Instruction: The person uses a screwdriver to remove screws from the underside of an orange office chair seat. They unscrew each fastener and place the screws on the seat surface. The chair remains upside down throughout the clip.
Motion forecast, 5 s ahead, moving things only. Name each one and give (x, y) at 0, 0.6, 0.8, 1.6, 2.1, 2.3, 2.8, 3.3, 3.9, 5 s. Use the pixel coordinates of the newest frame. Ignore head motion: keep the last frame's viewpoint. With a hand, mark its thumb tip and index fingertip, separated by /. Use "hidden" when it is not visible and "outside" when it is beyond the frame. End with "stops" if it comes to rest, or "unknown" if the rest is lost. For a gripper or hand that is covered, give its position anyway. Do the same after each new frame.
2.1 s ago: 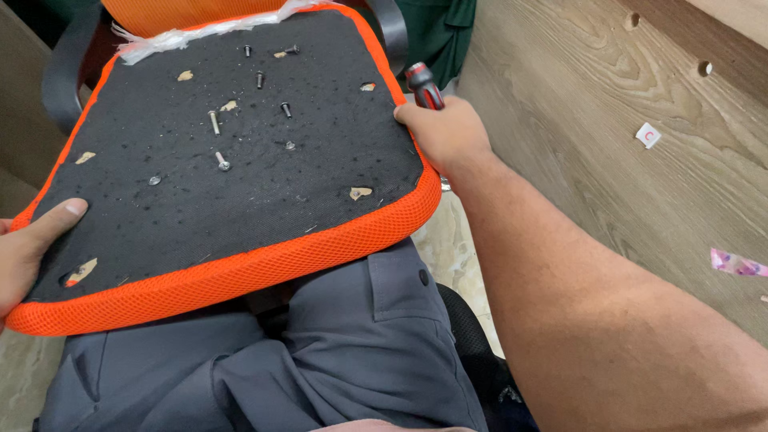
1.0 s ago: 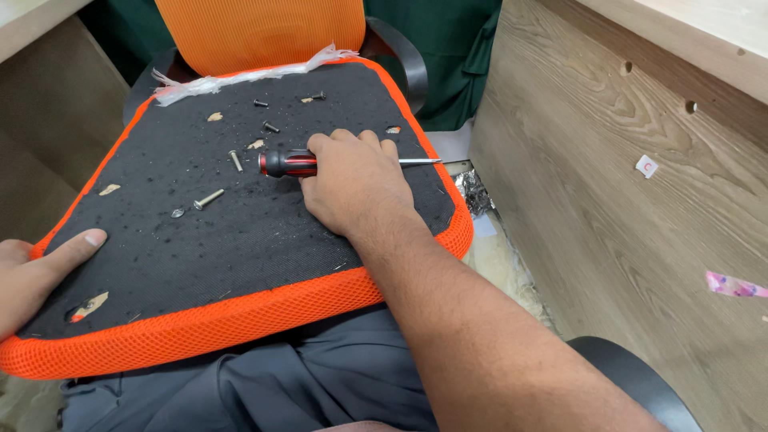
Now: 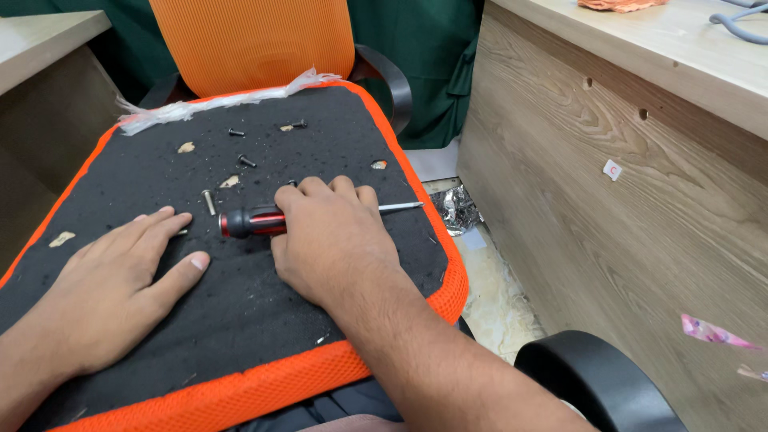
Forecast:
red and black screwdriver: (294, 218) (277, 219) (261, 197) (293, 103) (252, 111) (236, 111) (234, 123) (234, 122) (239, 122) (247, 120)
left hand: (195, 265)/(175, 221) (201, 231)/(197, 223) (236, 216)/(213, 217) (300, 247)/(293, 240) (296, 237)/(285, 242) (290, 228)/(285, 231) (290, 227)/(282, 232) (297, 229)/(284, 237) (296, 226)/(281, 235) (291, 229)/(279, 238)
right hand: (287, 240)/(292, 212) (277, 240)/(274, 217) (274, 220)/(274, 206) (283, 110)/(272, 117) (254, 113)/(244, 126) (252, 114)/(241, 144) (234, 145)/(235, 142) (250, 137)/(240, 148) (245, 153)/(254, 144) (259, 176)/(258, 172)

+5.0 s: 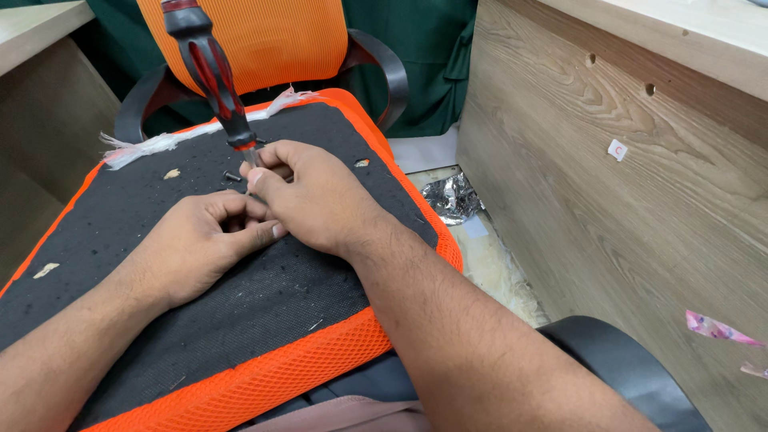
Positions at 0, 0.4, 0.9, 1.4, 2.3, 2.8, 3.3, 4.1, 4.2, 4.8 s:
red and black screwdriver: (233, 118) (238, 118) (244, 117) (226, 121) (230, 122) (212, 128) (211, 127) (244, 118) (246, 118) (236, 115)
left hand: (284, 227)/(273, 236) (286, 228)/(260, 246) (288, 229)/(270, 238) (285, 228)/(254, 241) (285, 228)/(256, 241) (281, 226)/(265, 223) (281, 226)/(263, 231) (254, 231)/(249, 200) (252, 232)/(249, 197) (251, 228)/(244, 201)
right hand: (248, 175)/(248, 171) (257, 189)/(267, 185) (261, 185)/(257, 177) (253, 193)/(250, 180) (257, 198)/(253, 186) (258, 204)/(251, 196) (253, 203)/(255, 195) (258, 192)/(253, 185) (257, 198)/(256, 188) (254, 194)/(259, 178)

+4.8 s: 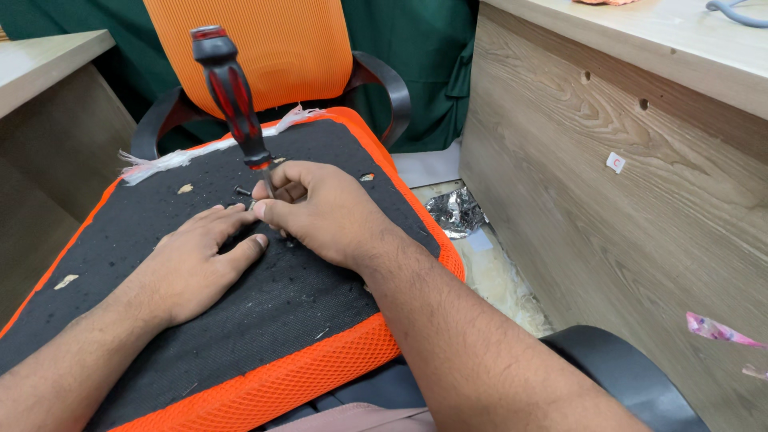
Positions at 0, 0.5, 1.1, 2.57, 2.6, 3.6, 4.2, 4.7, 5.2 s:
red and black screwdriver: (247, 136) (246, 136) (240, 144) (233, 147) (236, 147) (265, 133) (250, 139) (231, 154) (222, 154)

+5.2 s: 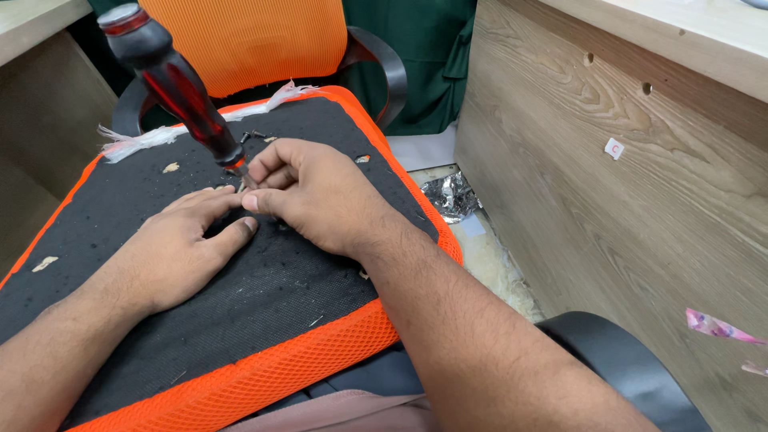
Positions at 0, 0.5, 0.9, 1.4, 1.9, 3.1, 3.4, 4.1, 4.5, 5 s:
red and black screwdriver: (211, 131) (244, 115) (233, 118) (212, 123) (227, 122) (267, 90) (270, 87) (272, 83) (271, 79) (267, 78)
left hand: (249, 225)/(246, 200) (256, 229)/(250, 201) (252, 227)/(250, 199) (251, 224)/(249, 201) (252, 227)/(248, 199) (288, 231)/(282, 219) (279, 235)/(267, 229) (289, 228)/(288, 202) (292, 225)/(284, 210) (280, 225)/(262, 223)
right hand: (253, 198)/(257, 183) (264, 181)/(253, 173) (258, 188)/(247, 181) (246, 194)/(243, 184) (260, 192)/(251, 184) (275, 156)/(273, 153) (277, 154)/(273, 150) (281, 151)/(277, 146) (278, 145)/(274, 141) (276, 145)/(273, 140)

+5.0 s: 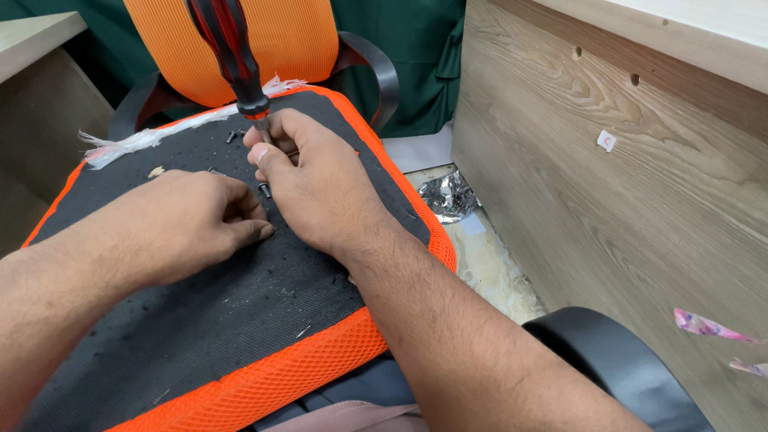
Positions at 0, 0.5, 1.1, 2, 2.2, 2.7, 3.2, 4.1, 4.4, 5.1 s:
orange chair seat with black underside: (216, 251) (216, 251) (216, 251) (216, 251) (216, 251) (228, 253) (237, 250) (233, 257) stops
red and black screwdriver: (245, 82) (246, 86) (239, 90) (245, 84) (237, 96) (154, 120) (63, 152) (27, 149) (27, 171) outside
left hand: (267, 232)/(250, 231) (259, 231)/(259, 210) (264, 236)/(238, 246) (213, 248)/(207, 238) (193, 281)/(194, 257) (140, 310)/(166, 252) (135, 284)/(136, 267) (117, 290)/(119, 292) (123, 290)/(123, 282) (119, 288)/(120, 287)
right hand: (258, 151)/(255, 146) (255, 152)/(250, 150) (252, 156)/(248, 150) (256, 154)/(254, 152) (258, 163)/(257, 164) (187, 171)/(184, 185) (122, 205)/(127, 213) (54, 228)/(73, 229) (71, 244)/(93, 241) (67, 256)/(67, 237)

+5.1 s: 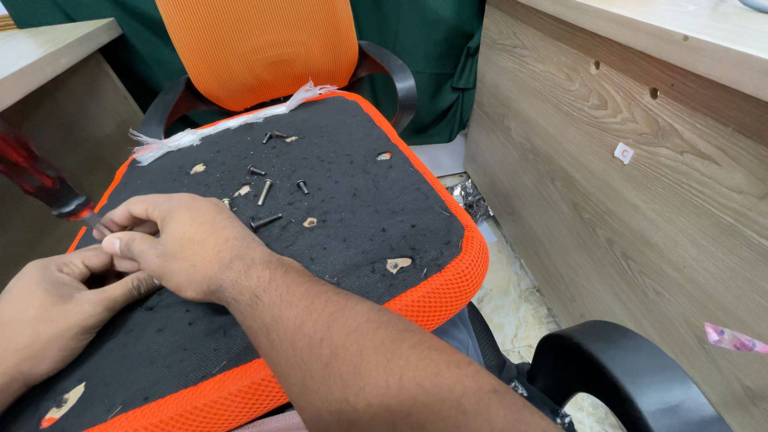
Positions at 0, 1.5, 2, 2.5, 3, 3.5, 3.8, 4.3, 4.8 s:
red and black screwdriver: (50, 188) (82, 164) (91, 162) (87, 166) (56, 192) (79, 162) (115, 145) (158, 128) (149, 132)
left hand: (150, 279)/(150, 279) (151, 282)/(154, 278) (112, 287)/(141, 237) (115, 289)/(144, 237) (116, 287)/(139, 256) (154, 287)/(154, 258) (159, 283)/(159, 246) (168, 268)/(141, 277) (175, 272)/(149, 284)
right hand: (111, 245)/(110, 228) (124, 248)/(117, 228) (124, 249)/(120, 229) (119, 259)/(123, 233) (111, 253)/(108, 240) (127, 228)/(112, 213) (145, 214)/(127, 209) (157, 205)/(147, 200) (155, 209)/(144, 199)

